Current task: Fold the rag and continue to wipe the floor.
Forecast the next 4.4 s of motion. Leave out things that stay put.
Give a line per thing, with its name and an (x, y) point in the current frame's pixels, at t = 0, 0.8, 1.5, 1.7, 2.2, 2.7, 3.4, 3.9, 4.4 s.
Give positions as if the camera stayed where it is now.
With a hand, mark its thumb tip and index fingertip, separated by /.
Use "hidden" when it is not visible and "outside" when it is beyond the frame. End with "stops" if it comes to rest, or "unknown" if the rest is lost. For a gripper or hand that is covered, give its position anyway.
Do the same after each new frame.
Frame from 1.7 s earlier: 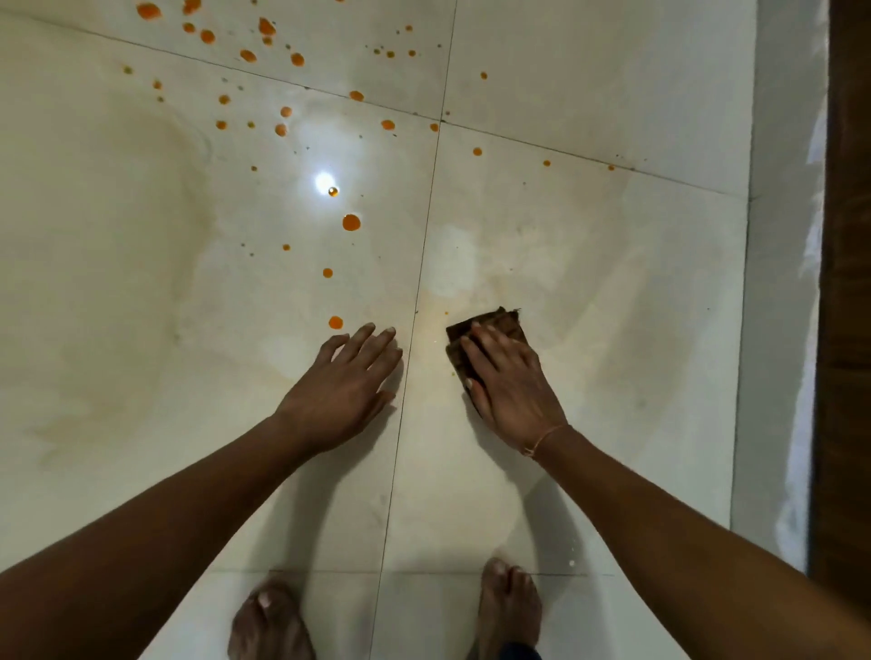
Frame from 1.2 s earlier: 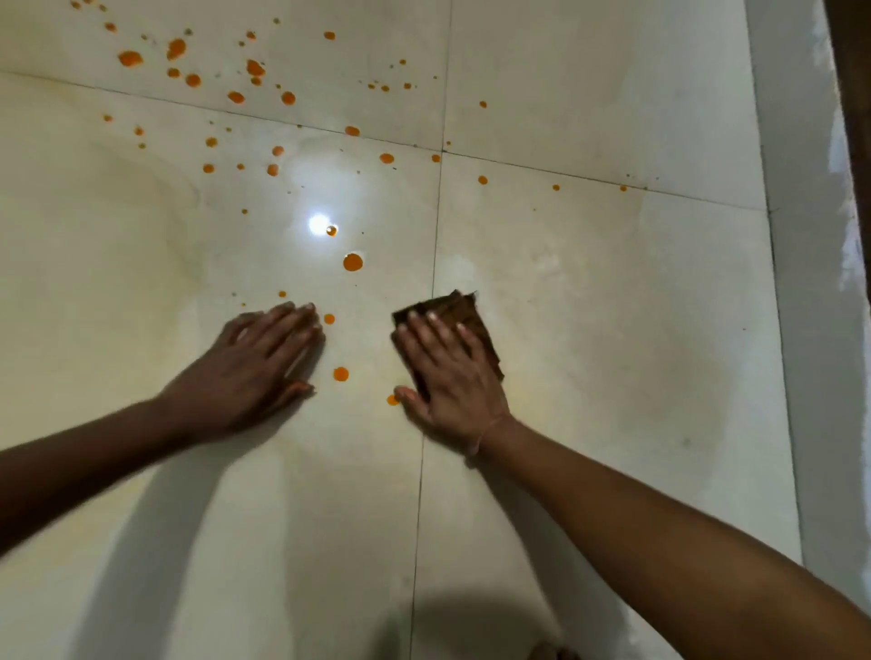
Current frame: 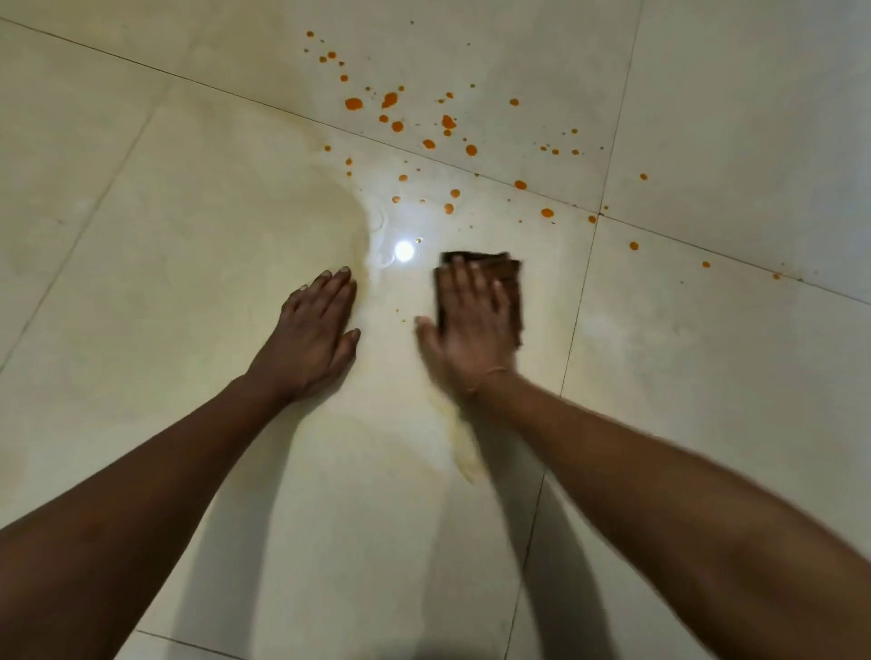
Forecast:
folded brown rag: (479, 299) (434, 315) (451, 361) (487, 235) (552, 229) (626, 173) (752, 265) (731, 213) (520, 129)
left hand: (356, 330)/(348, 287) (353, 327)/(349, 282) (356, 329)/(351, 279) (392, 313)/(388, 237) (436, 348)/(422, 236) (551, 284)/(531, 176) (661, 285)/(651, 192) (599, 258)/(572, 181) (489, 271)/(434, 201)
right hand: (426, 320)/(451, 268) (385, 344)/(403, 288) (418, 417)/(408, 360) (445, 264)/(450, 214) (556, 280)/(517, 255) (589, 196)/(582, 155) (708, 273)/(724, 236) (682, 218)/(698, 183) (487, 154)/(490, 116)

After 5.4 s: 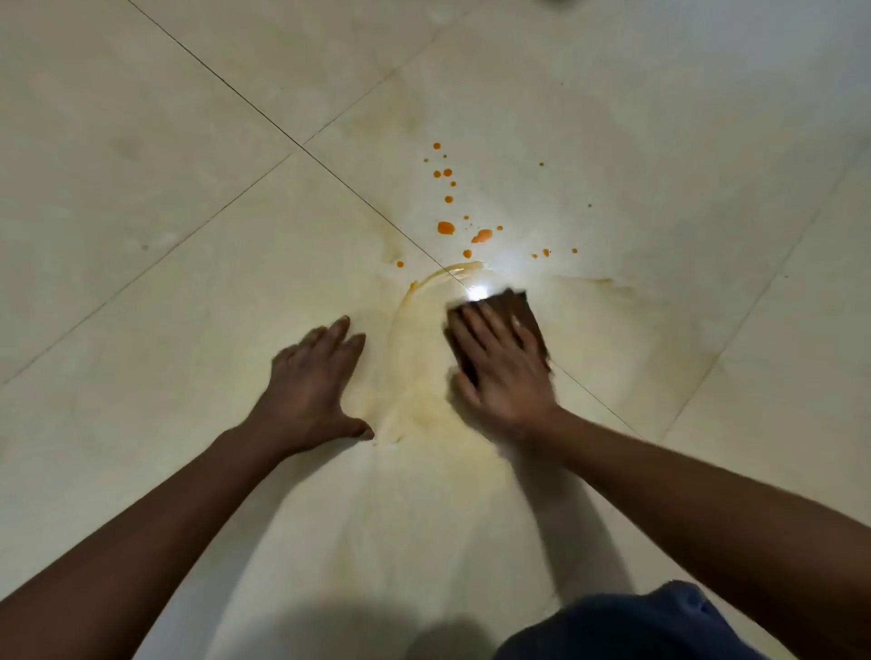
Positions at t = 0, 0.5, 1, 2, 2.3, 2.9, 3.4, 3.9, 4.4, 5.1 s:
folded brown rag: (498, 340) (422, 368) (435, 350) (443, 181) (471, 214) (539, 200) (612, 248) (616, 248) (514, 289) (422, 233)
left hand: (373, 428)/(359, 329) (353, 312)/(345, 267) (350, 236)/(355, 210) (379, 189)/(360, 160) (375, 182)/(355, 157) (375, 186)/(355, 159) (480, 234)/(469, 197) (480, 233)/(472, 198) (438, 239)/(432, 209) (279, 297)/(265, 262)
right hand: (454, 372)/(450, 318) (406, 421)/(378, 372) (397, 401)/(387, 340) (402, 199)/(408, 158) (435, 242)/(435, 198) (496, 213)/(508, 174) (568, 257)/(581, 218) (565, 242)/(598, 211) (460, 313)/(476, 261) (373, 258)/(383, 212)

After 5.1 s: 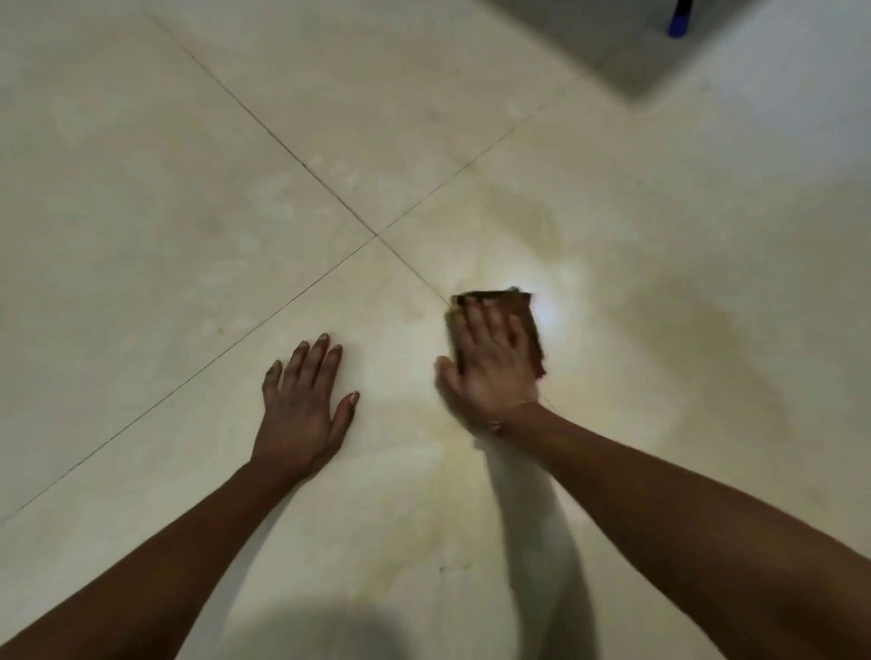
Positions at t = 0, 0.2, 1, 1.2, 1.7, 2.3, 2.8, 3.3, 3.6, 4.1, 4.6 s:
folded brown rag: (497, 336) (457, 475) (447, 529) (499, 423) (338, 476) (405, 394) (500, 423) (535, 362) (504, 310) (477, 328) (466, 301)
left hand: (348, 394)/(334, 353) (345, 393)/(334, 353) (345, 395)/(334, 356) (343, 398)/(330, 358) (212, 456)/(202, 420) (222, 452)/(205, 414) (395, 365)/(363, 332) (416, 364)/(371, 325) (435, 401)/(381, 318) (436, 407)/(382, 318) (414, 431)/(385, 318)
right hand: (445, 360)/(457, 310) (430, 547)/(404, 481) (409, 602)/(393, 531) (445, 437)/(460, 382) (297, 542)/(288, 477) (376, 443)/(357, 392) (463, 451)/(454, 405) (491, 387)/(491, 341) (458, 331)/(464, 286) (442, 359)/(430, 316) (444, 330)/(424, 295)

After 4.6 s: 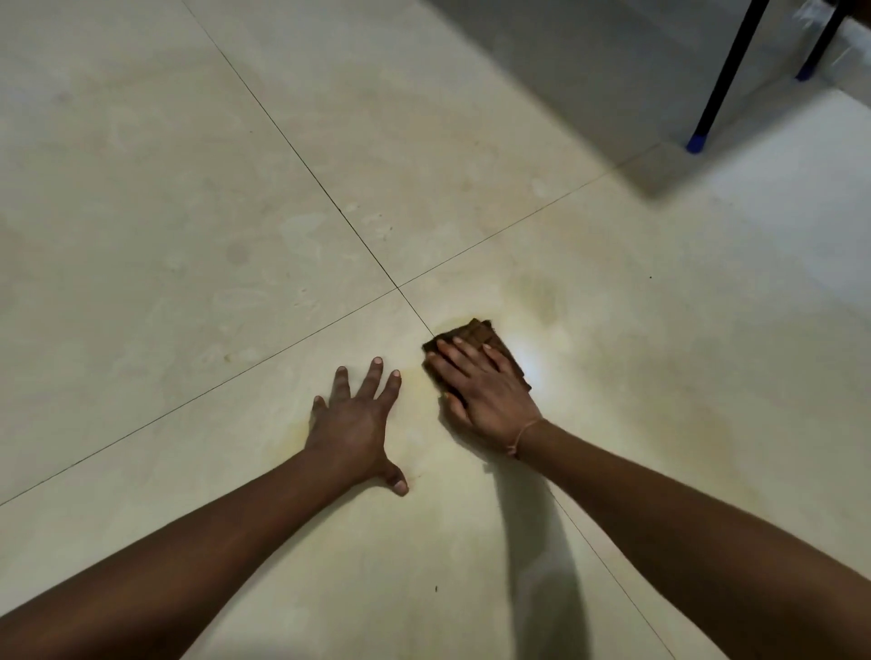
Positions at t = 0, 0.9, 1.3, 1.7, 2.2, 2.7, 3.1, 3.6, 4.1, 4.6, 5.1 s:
folded brown rag: (475, 366) (581, 303) (533, 317) (490, 313) (352, 394) (288, 515) (256, 503) (424, 604) (361, 638) (260, 564) (194, 542)
left hand: (404, 493)/(393, 369) (406, 494)/(398, 364) (404, 490)/(396, 363) (396, 486)/(357, 399) (154, 526)/(129, 472) (159, 529)/(131, 480) (151, 530)/(135, 480) (289, 513)/(272, 463) (242, 517)/(232, 468) (144, 539)/(138, 492) (81, 563)/(73, 520)
right hand: (449, 392)/(434, 352) (541, 297)/(556, 276) (499, 332)/(497, 296) (453, 322)/(454, 287) (298, 442)/(300, 379) (239, 604)/(235, 519) (204, 583)/(202, 505) outside/(370, 583) outside/(296, 645) (209, 645)/(203, 573) (132, 620)/(137, 540)

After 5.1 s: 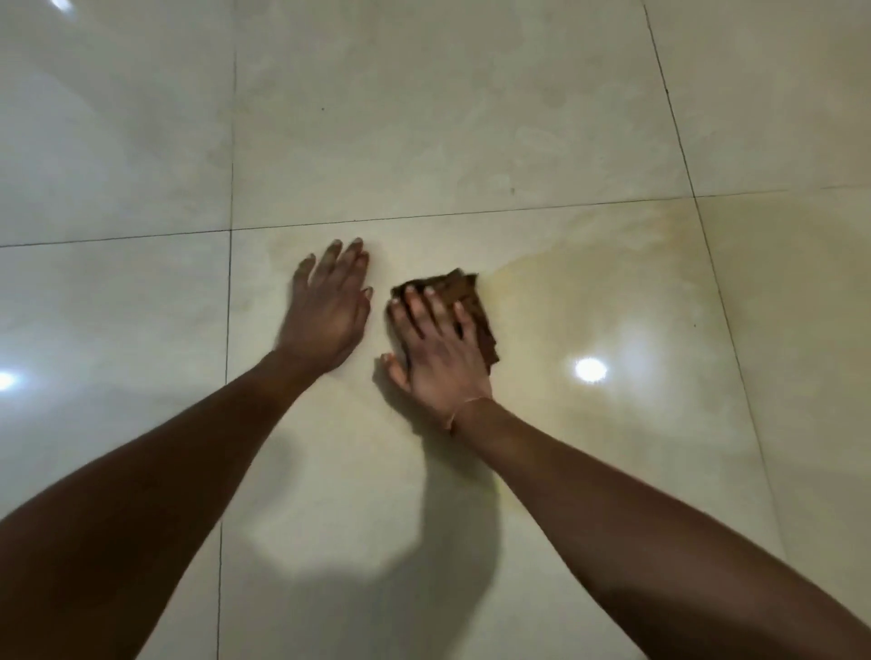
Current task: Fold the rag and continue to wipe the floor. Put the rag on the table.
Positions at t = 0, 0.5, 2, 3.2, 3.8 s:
folded brown rag: (444, 324) (407, 379) hidden hidden hidden
left hand: (364, 294)/(360, 262) (309, 299)/(309, 263) unknown
right hand: (391, 352)/(402, 300) (373, 441)/(356, 387) unknown

